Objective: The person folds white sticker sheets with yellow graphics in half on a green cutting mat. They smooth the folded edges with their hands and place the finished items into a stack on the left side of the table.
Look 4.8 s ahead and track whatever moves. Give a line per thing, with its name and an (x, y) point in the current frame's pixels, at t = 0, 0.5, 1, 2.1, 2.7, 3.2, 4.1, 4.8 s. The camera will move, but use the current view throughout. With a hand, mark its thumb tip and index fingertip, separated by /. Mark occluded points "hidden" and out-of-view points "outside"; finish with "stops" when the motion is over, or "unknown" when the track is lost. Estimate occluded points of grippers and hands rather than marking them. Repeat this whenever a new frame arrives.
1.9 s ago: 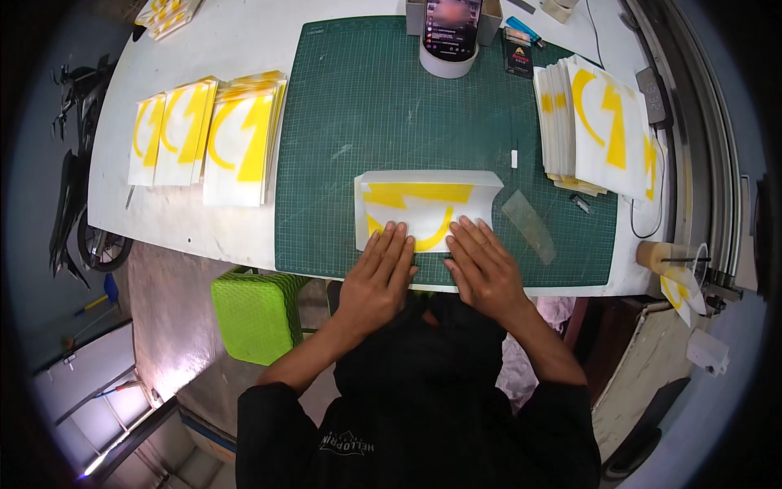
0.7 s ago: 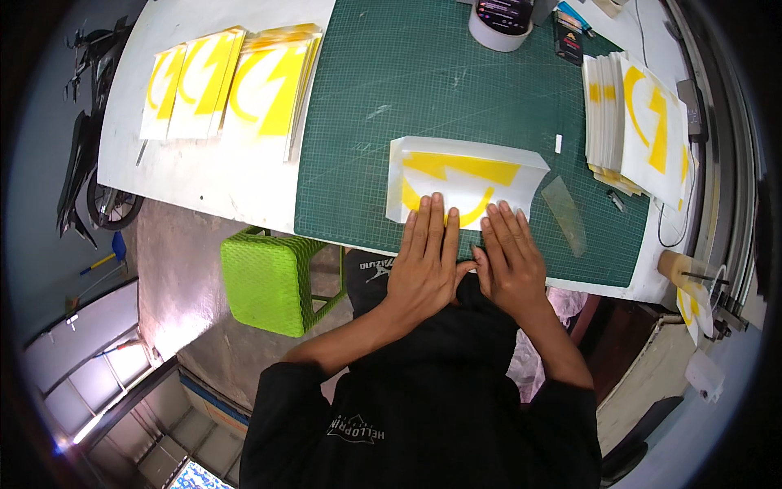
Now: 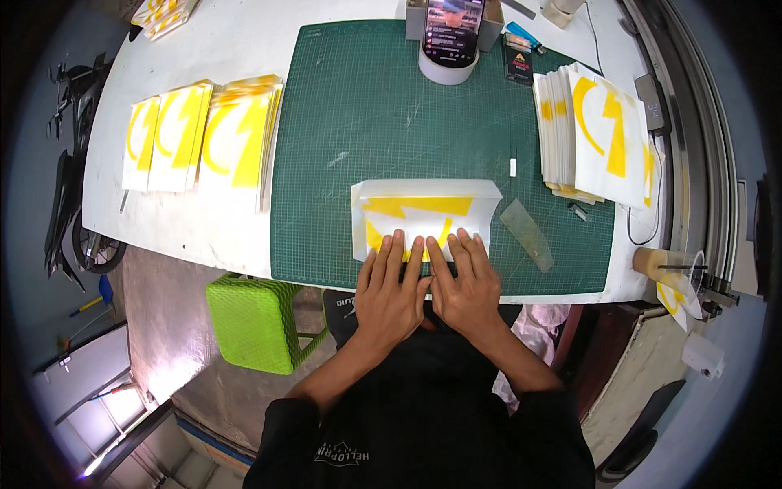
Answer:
white sheet with yellow logo: (423, 220) (422, 222) (423, 214) (421, 221) (416, 221) (420, 221) (434, 222) (443, 222)
clear plastic strip: (528, 235) (528, 235) (528, 235) (528, 235) (528, 235) (528, 235) (538, 238) (488, 196)
left hand: (427, 279)/(419, 240) (394, 284)/(375, 245) (458, 292)/(436, 239) (425, 258)/(413, 211) (417, 250)/(386, 190) (419, 250)/(382, 187) (410, 267)/(379, 198) (407, 190)/(392, 148)
right hand: (435, 272)/(432, 239) (457, 275)/(465, 243) (438, 224)/(440, 194) (432, 186)/(435, 182) (406, 249)/(425, 191) (457, 282)/(488, 236) (508, 256)/(513, 253) (491, 216)/(496, 210)

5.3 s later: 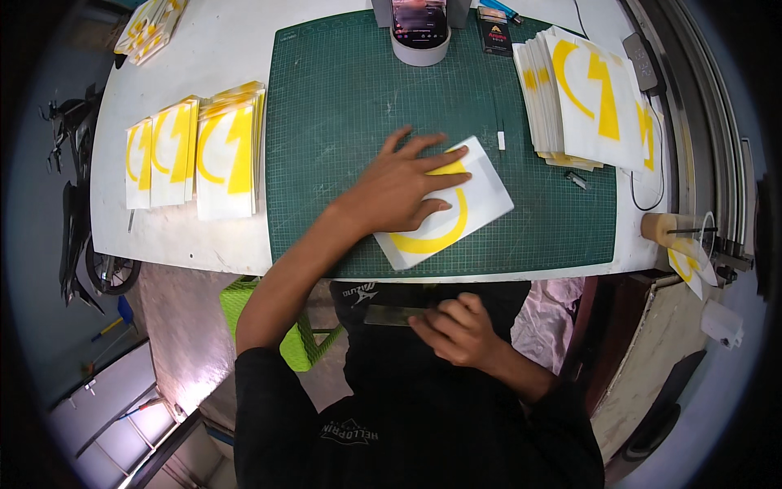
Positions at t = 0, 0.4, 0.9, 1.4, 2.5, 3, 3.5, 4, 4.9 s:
white sheet with yellow logo: (442, 208) (418, 186) (414, 181) (384, 170) (399, 232) (417, 264) (227, 152) (226, 165) (226, 165)
white sheet with yellow logo: (594, 98) (594, 98) (594, 98) (594, 98) (594, 98) (594, 98) (596, 104) (442, 231) (444, 240)
clear plastic strip: (393, 315) (440, 272) (439, 223) (442, 227) (507, 195) stops
left hand: (448, 202)/(460, 171) (418, 195)/(398, 149) (405, 186)/(399, 146) (397, 234)/(390, 178) (391, 236)/(384, 199) (410, 241)/(404, 212) (241, 163)/(227, 148) (341, 204)/(389, 184) (372, 244)/(379, 239)
right hand: (433, 322)/(417, 315) (478, 281)/(466, 272) (464, 244)/(470, 223) (465, 249)/(472, 231) (486, 221)/(509, 204) (466, 256)/(472, 240) (584, 178)/(584, 144) (487, 306)/(468, 303) (525, 278)/(489, 231)

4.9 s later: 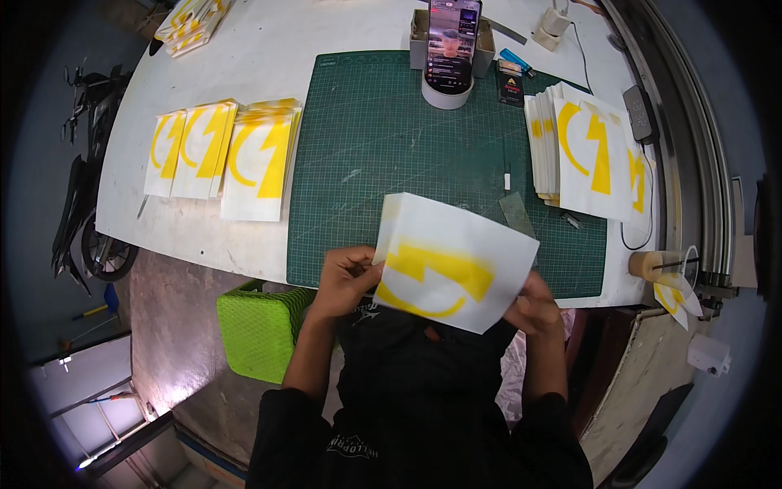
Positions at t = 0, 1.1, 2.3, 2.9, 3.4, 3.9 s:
white sheet with yellow logo: (452, 263) (410, 251) (425, 219) (417, 224) (416, 231) (407, 217)
left hand: (385, 263)/(391, 259) (353, 217)/(371, 211) (394, 263)/(369, 216) (384, 266)/(359, 229) (371, 273)/(352, 244) (417, 292)/(415, 255)
right hand: (521, 302)/(491, 260) (456, 317)/(454, 289) (464, 245)/(477, 218) (471, 253)/(496, 232) (427, 308)/(444, 266) (438, 318)/(458, 283)

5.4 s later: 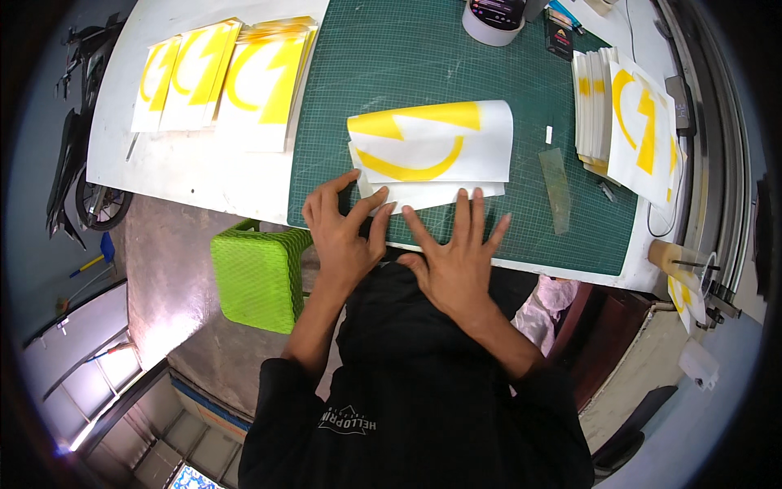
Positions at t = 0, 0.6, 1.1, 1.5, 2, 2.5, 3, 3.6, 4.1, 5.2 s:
white sheet with yellow logo: (430, 155) (437, 151) (450, 162) (451, 161) (446, 160) (455, 159) (456, 179) (454, 182) (460, 174) (458, 175)
left hand: (385, 208)/(382, 192) (449, 238)/(440, 188) (428, 245)/(446, 210) (427, 220)/(455, 143) (399, 223)/(422, 108) (411, 217)/(434, 103) (414, 201)/(426, 178) (419, 207)/(429, 187) (422, 230)/(435, 198) (424, 236)/(426, 202)
right hand: (399, 256)/(405, 212) (494, 220)/(518, 178) (548, 94)/(512, 89) (477, 212)/(484, 178) (444, 197)/(468, 121) (481, 192)/(503, 134) (485, 212)/(483, 201) (489, 213)/(482, 203) (471, 236)/(471, 212) (462, 244)/(472, 213)

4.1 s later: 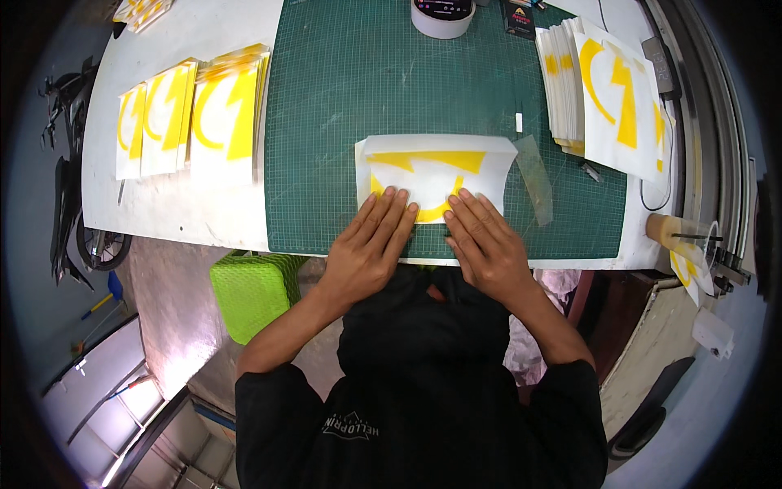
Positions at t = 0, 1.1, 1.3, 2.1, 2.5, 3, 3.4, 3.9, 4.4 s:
white sheet with yellow logo: (433, 178) (431, 179) (431, 178) (436, 184) (422, 180) (420, 180) (416, 193) stops
left hand: (401, 239)/(409, 206) (405, 245)/(402, 211) (416, 251)/(400, 211) (391, 240)/(363, 202) (446, 256)/(438, 211) (451, 260)/(420, 198) (470, 271)/(446, 211) (429, 239)/(430, 203) (430, 222)/(387, 158)
right hand: (452, 240)/(448, 216) (444, 249)/(450, 216) (443, 247)/(449, 215) (479, 230)/(489, 201) (458, 242)/(467, 201) (470, 241)/(482, 199) (436, 174)/(431, 158) (430, 155)/(433, 151) (428, 161)/(432, 153)

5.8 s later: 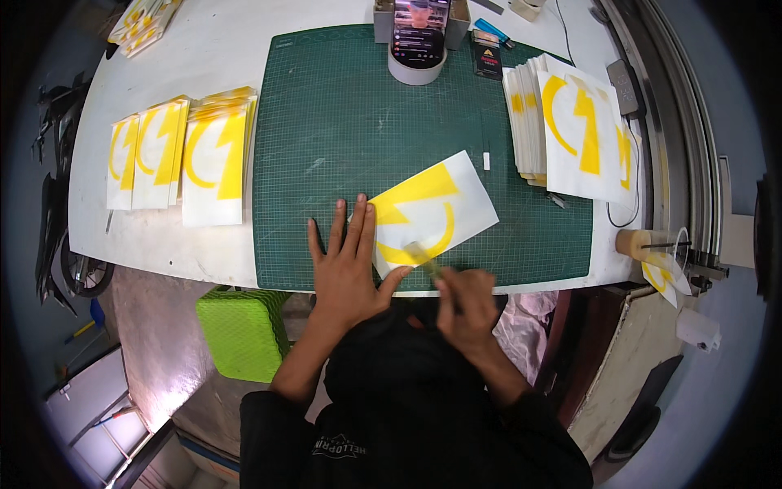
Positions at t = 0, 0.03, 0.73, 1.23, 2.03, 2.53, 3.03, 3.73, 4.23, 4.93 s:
white sheet with yellow logo: (424, 214) (422, 213) (419, 215) (427, 213) (413, 201) (408, 196) (391, 232) (400, 302) (326, 258) (226, 172)
white sheet with yellow logo: (579, 131) (579, 131) (579, 131) (579, 131) (579, 131) (579, 131) (579, 131) (580, 140) (586, 151) (377, 234)
clear plastic strip: (424, 259) (413, 263) (476, 165) (345, 274) (421, 281) (431, 235) (517, 216) stops
left hand: (404, 268)/(364, 207) (403, 268)/(364, 207) (413, 272)/(360, 215) (439, 195)/(436, 190) (403, 218)/(414, 181) (402, 218)/(412, 183) (364, 237)/(362, 207) (362, 327)/(345, 318) (293, 281)/(293, 282) (275, 183)/(239, 164)
right hand: (458, 271)/(461, 274) (447, 277)/(448, 281) (485, 191)/(493, 179) (382, 285)/(374, 268) (450, 290)/(439, 281) (455, 247)/(457, 227) (443, 253)/(451, 248) (567, 204)/(568, 191) (574, 216)/(584, 217) (421, 300)/(417, 293)

